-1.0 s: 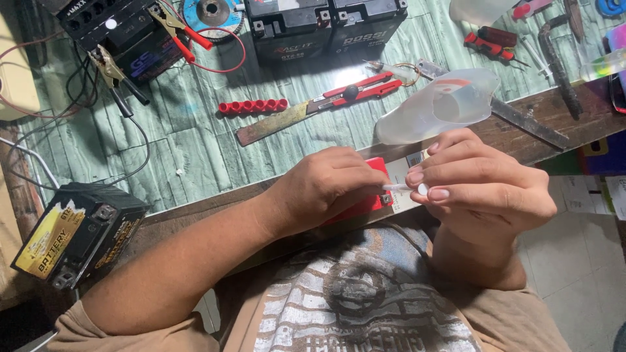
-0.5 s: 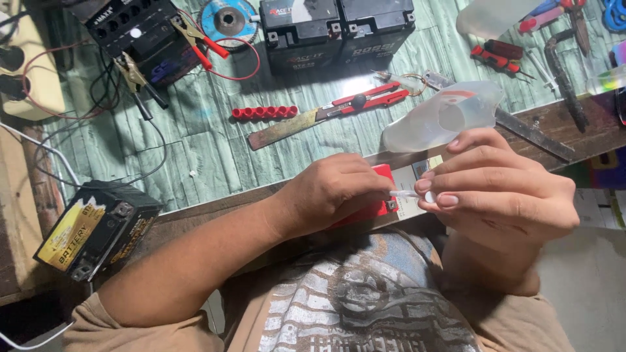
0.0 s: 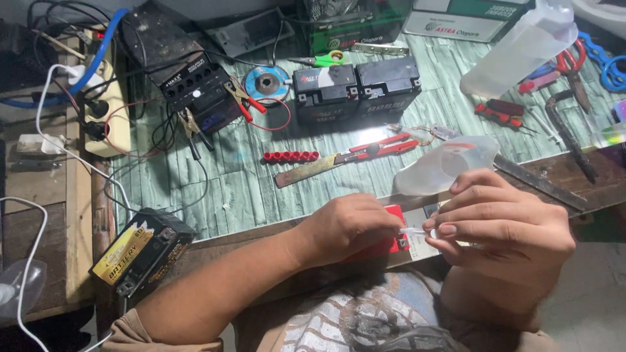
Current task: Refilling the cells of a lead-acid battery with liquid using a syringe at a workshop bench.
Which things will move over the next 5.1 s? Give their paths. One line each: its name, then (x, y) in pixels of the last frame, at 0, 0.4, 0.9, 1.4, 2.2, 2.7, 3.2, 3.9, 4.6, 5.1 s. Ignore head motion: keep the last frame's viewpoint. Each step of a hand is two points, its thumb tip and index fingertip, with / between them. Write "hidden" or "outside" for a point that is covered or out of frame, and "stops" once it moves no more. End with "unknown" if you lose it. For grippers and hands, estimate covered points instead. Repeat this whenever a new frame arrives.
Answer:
thin clear syringe with white plunger: (419, 232) (421, 233) (425, 232) (432, 232) (427, 231) (425, 227) (432, 228) (586, 197) (544, 172) (542, 170)
left hand: (393, 237)/(401, 227) (392, 240)/(402, 228) (395, 239)/(402, 229) (394, 238)/(401, 229) (391, 239)/(402, 227) (389, 236)/(400, 222) (391, 230)/(406, 218) (383, 218)/(399, 185) (384, 217)/(400, 188) (383, 216)/(401, 193)
right hand: (421, 245)/(441, 230) (422, 246)/(448, 231) (429, 242)/(460, 229) (441, 234)/(474, 230) (443, 245)/(469, 211) (408, 237)/(436, 200) (420, 239)/(476, 216) (603, 201)/(600, 195) (550, 170)/outside (547, 169)/outside

